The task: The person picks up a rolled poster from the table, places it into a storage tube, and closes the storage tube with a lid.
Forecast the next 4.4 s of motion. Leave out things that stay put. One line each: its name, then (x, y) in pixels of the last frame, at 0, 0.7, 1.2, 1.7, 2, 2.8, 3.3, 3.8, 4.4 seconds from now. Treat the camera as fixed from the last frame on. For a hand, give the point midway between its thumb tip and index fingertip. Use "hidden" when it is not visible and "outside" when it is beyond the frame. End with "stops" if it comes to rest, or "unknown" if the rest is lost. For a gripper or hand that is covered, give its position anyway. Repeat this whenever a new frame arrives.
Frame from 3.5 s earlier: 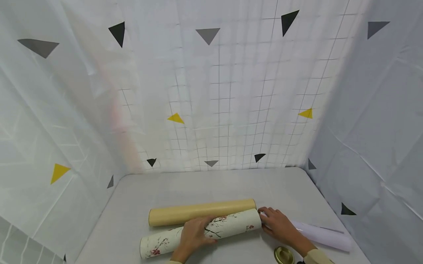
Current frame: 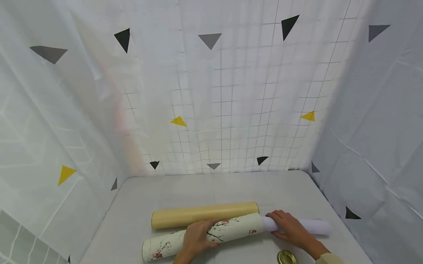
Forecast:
rolled white poster: (295, 225) (292, 223) (290, 224) (284, 224) (281, 224) (276, 223) (272, 222) (269, 224) (275, 221)
right hand: (273, 225) (267, 224) (273, 226) (290, 226) (292, 226) (280, 224) (270, 226) (268, 224) (285, 220)

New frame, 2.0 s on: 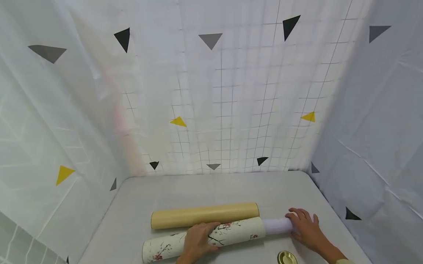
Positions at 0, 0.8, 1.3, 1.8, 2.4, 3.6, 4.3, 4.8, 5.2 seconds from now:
rolled white poster: (282, 225) (277, 224) (272, 223) (269, 225) (275, 222) (270, 228) hidden hidden hidden
right hand: (292, 227) (280, 225) (271, 226) (269, 225) (285, 221) (267, 230) (263, 227) (264, 229) (279, 247)

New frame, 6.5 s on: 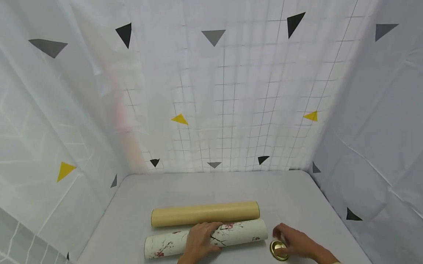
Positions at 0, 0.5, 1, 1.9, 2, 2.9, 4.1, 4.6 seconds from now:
round gold lid: (279, 250) (277, 243) (276, 236) (275, 232) (274, 232) (273, 232) (271, 226) (271, 228)
right hand: (279, 244) (276, 242) (276, 238) (272, 234) (272, 233) (272, 230) (271, 216) (269, 217)

